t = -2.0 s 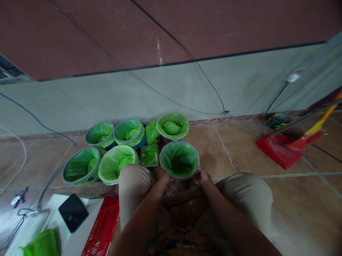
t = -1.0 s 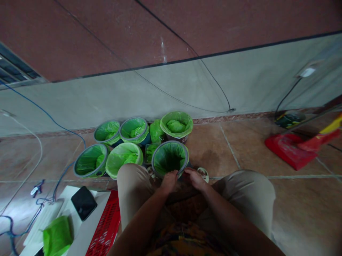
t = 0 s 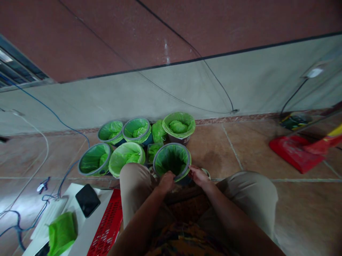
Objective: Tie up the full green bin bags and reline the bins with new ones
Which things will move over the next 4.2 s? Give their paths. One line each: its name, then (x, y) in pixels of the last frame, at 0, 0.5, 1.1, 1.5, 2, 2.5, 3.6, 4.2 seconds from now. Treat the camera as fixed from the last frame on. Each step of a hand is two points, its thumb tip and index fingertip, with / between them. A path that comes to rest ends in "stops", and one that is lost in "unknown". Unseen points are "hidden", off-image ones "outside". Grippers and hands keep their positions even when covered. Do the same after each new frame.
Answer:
left hand: (174, 183)/(177, 180) (183, 165)/(181, 163) (180, 174)/(181, 172) (180, 180)/(180, 179) (184, 180)/(181, 177) (174, 173)/(174, 173) (179, 173)/(180, 171) (173, 178)/(176, 175)
right hand: (188, 167)/(190, 168) (182, 172)/(183, 172) (188, 163)/(188, 161) (189, 164)/(190, 162) stops

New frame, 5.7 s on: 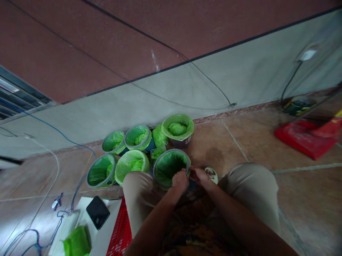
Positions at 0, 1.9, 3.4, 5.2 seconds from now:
left hand: (187, 177)/(185, 173) (186, 179)/(186, 173) (183, 188)/(185, 182) (180, 186)/(183, 182)

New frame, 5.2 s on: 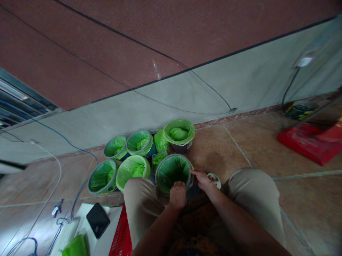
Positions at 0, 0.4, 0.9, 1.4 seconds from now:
left hand: (182, 193)/(184, 189) (173, 187)/(175, 183) (184, 178)/(186, 178) (186, 184)/(188, 182)

